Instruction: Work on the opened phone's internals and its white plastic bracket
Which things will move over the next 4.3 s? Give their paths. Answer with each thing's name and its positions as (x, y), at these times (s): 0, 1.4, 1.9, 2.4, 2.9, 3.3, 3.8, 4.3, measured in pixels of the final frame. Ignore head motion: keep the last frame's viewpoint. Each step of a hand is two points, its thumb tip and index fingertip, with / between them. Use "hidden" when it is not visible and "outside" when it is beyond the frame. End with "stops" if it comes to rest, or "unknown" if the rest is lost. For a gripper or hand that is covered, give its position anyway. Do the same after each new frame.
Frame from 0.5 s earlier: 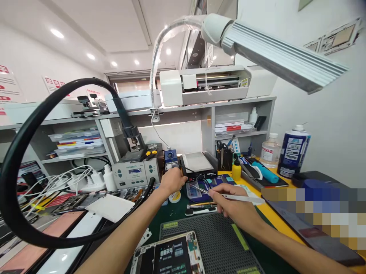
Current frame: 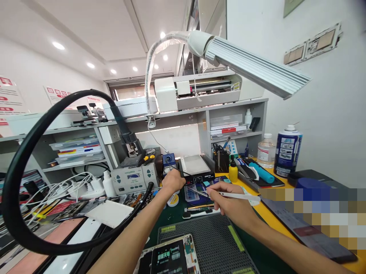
metal tweezers: (232, 196) (229, 196) (227, 196) (227, 199) (229, 202) (230, 203) stops
left hand: (183, 181)/(179, 177) (184, 180)/(179, 177) (185, 180)/(181, 176) (180, 230)/(177, 237) (179, 239)/(179, 247) (184, 236)/(185, 244) (184, 233)/(184, 243) (183, 231)/(183, 241)
right hand: (208, 188)/(208, 196) (205, 190)/(207, 197) (207, 191)/(206, 197) (205, 195)/(205, 201) (204, 198)/(204, 202) (204, 199)/(203, 203) stops

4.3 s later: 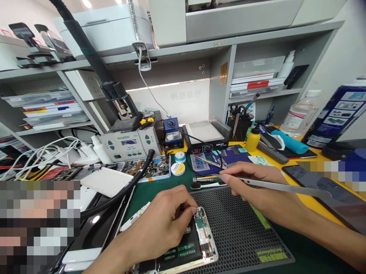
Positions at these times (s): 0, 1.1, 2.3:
metal tweezers: (272, 185) (270, 189) (256, 186)
right hand: (223, 177)/(222, 180) (222, 181)/(221, 185) (216, 189)/(216, 194)

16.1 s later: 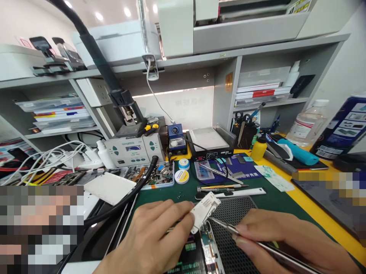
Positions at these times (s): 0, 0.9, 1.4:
metal tweezers: (263, 246) (280, 223) (276, 224)
white plastic bracket: (204, 211) (190, 205) (187, 203)
left hand: (183, 224)/(194, 220) (185, 204)/(181, 206) (185, 199)/(177, 207)
right hand: (240, 237)/(238, 237) (238, 217)/(241, 219) (233, 218)/(237, 223)

